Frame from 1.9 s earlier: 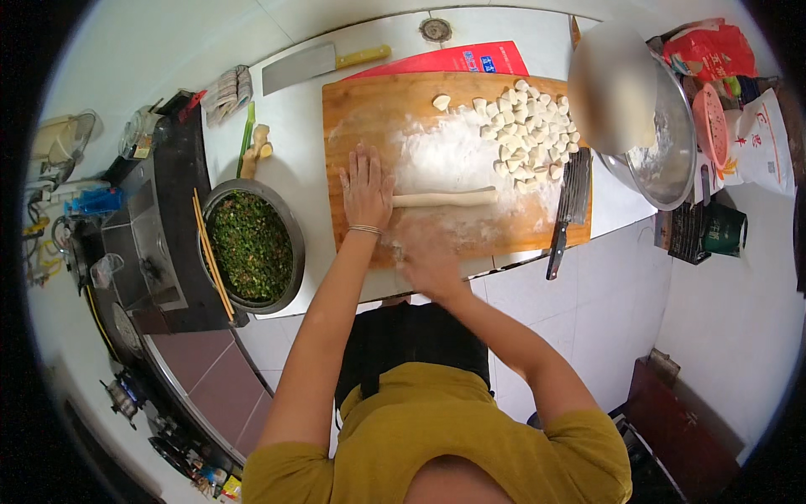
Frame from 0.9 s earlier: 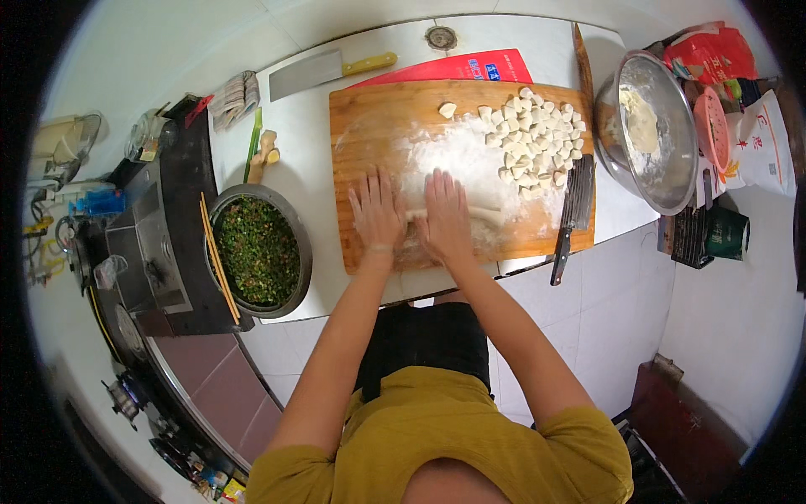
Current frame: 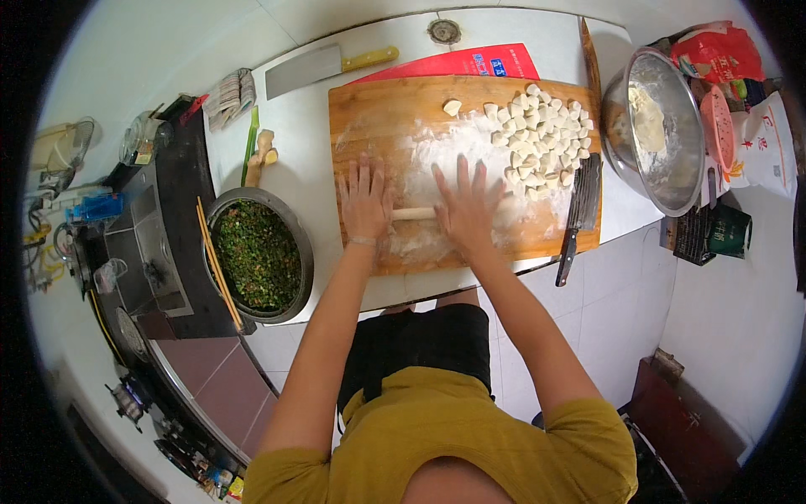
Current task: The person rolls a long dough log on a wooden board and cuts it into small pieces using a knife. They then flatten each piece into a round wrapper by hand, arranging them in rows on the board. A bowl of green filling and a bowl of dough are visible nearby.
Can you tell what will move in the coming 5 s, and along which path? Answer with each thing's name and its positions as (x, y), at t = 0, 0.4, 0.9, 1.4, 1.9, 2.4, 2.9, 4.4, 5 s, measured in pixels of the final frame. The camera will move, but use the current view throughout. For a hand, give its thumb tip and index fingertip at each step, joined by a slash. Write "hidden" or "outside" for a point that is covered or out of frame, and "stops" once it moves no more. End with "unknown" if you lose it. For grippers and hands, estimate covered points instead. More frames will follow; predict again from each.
black-handled cleaver: (581, 207) (581, 207) (581, 207) (581, 207) (581, 207) (584, 207) (501, 213) (486, 189) (474, 188)
long dough log: (419, 213) (422, 209) (392, 202) (447, 203) (453, 208) (431, 210) (422, 210) (418, 211) (411, 210)
left hand: (388, 189)/(379, 158) (378, 183)/(368, 153) (452, 190)/(447, 160) (432, 185)/(424, 155) (433, 195)/(425, 163) (474, 213)/(480, 193) (478, 206)/(475, 198) (461, 215)/(459, 209) (450, 211)/(450, 204)
right hand: (436, 202)/(438, 170) (451, 178)/(460, 144) (454, 193)/(461, 158) (463, 200)/(472, 166) (502, 203)/(527, 172) (561, 236)/(589, 213) (504, 266)/(511, 249) (493, 236)/(497, 225) (484, 231)/(487, 221)

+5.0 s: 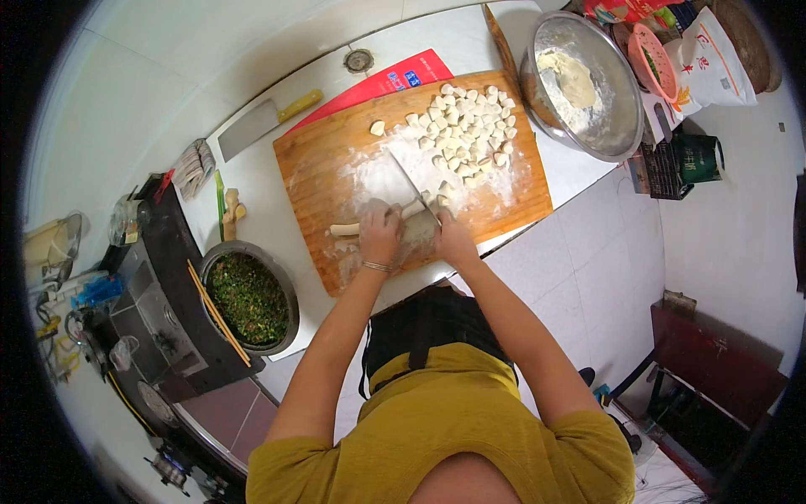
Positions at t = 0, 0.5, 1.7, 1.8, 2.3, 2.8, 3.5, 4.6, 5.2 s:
black-handled cleaver: (417, 193) (410, 209) (399, 213) (395, 210) (386, 220) (392, 219) (370, 223) (363, 215) (360, 234)
long dough log: (368, 227) (359, 236) (373, 239) (372, 239) (383, 237) (394, 234) (377, 233) (375, 243) hidden
left hand: (401, 219)/(400, 212) (402, 226)/(401, 218) (392, 235)/(391, 228) (391, 236)/(390, 228) (381, 230)/(378, 224) (392, 242)/(391, 236) (376, 241)/(370, 236) (374, 249)/(368, 243) (372, 251)/(366, 244)
right hand: (438, 227)/(439, 218) (435, 245)/(437, 236) (427, 246)/(429, 237) (425, 243)/(427, 235) (421, 253)/(421, 242) (430, 257)/(428, 245) (414, 259)/(414, 247) (397, 243)/(395, 229) (390, 255)/(391, 244)

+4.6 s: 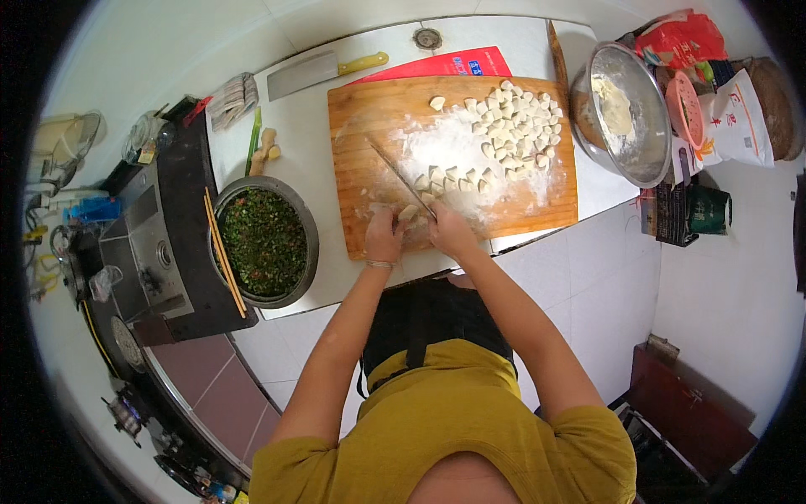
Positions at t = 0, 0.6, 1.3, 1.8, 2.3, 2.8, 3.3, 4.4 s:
black-handled cleaver: (404, 181) (395, 201) (555, 208) (573, 198) (535, 95) (460, 52) (470, 58) (470, 58)
left hand: (403, 221)/(399, 213) (400, 222)/(396, 214) (461, 159)/(449, 124) (524, 128)/(524, 102) (500, 180)/(495, 150) (487, 216)/(481, 187) (444, 125)/(425, 97) (463, 208)/(466, 174)
right hand: (429, 219)/(429, 205) (417, 229)/(420, 220) (542, 245)/(559, 232) (563, 235)/(576, 219) (537, 140)/(543, 117) (483, 71)/(472, 52) (507, 84)/(508, 69) (468, 215)/(470, 182)

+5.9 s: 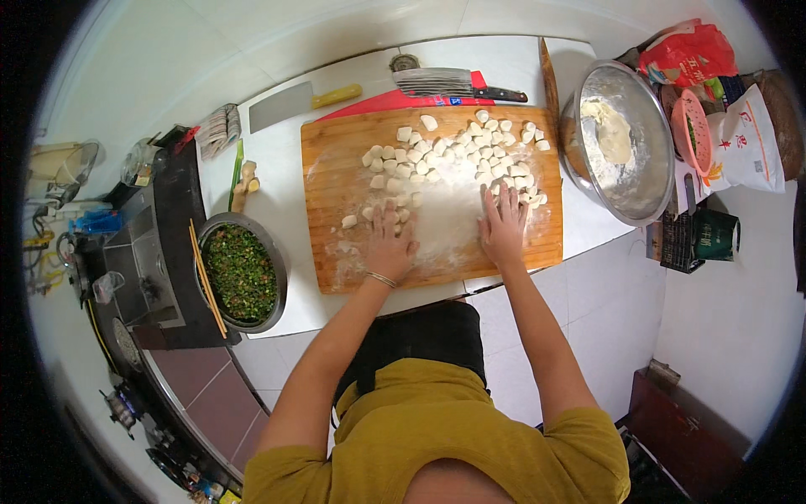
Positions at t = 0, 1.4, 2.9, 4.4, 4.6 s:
left hand: (414, 241)/(414, 211) (410, 228)/(418, 211) (423, 244)/(415, 233) stops
right hand: (482, 220)/(488, 191) (470, 224)/(469, 199) (471, 240)/(478, 221) (453, 238)/(452, 215) (450, 234)/(452, 216)

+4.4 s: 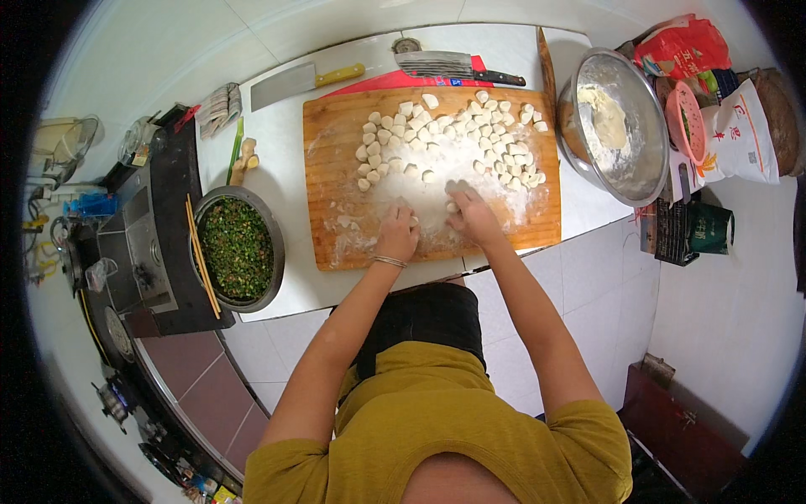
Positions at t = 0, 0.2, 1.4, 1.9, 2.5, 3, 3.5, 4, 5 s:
small dough piece: (414, 220) (414, 220) (408, 224) hidden hidden (340, 217) stops
small dough piece: (451, 207) (450, 208) hidden hidden hidden (453, 217) (444, 213) (414, 213) (354, 213)
left hand: (415, 227)/(412, 214) (414, 226)/(412, 214) (399, 219)/(390, 202) (433, 204)/(412, 171) (408, 211)/(398, 187) (443, 212)/(445, 193) (448, 218)/(443, 212) (401, 243)/(397, 215) (401, 236)/(392, 205)
right hand: (452, 216)/(451, 193) (449, 212)/(451, 194) (423, 184)/(455, 155) (442, 187)/(463, 157) (440, 192)/(448, 170) (492, 178)/(456, 162) (473, 180)/(459, 183) (423, 235)/(417, 205) (446, 217)/(447, 192)

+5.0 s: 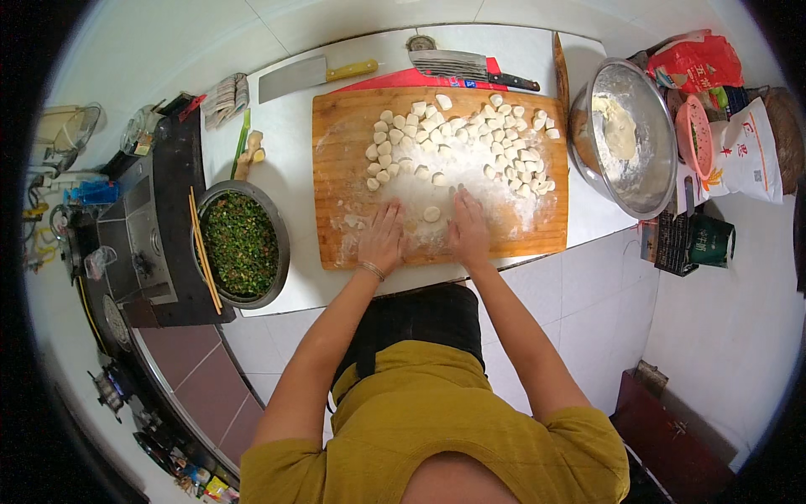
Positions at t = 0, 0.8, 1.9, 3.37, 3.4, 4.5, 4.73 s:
small dough piece: hidden hidden (424, 214) (406, 220) (406, 220) (372, 199) (365, 195)
small dough piece: hidden (463, 194) hidden (467, 195) (466, 193) (468, 173) (469, 169)
left hand: (407, 237)/(400, 205) (373, 220)/(370, 205) (429, 219)/(424, 209) (401, 227)/(401, 213) (402, 228)/(403, 214) (384, 193)/(383, 179) (405, 188)/(401, 177)
right hand: (453, 221)/(456, 195) (465, 203)/(465, 187) (445, 182)/(459, 154) (464, 205)/(470, 193) (464, 204)/(470, 191) (449, 174)/(446, 155) (423, 180)/(425, 162)

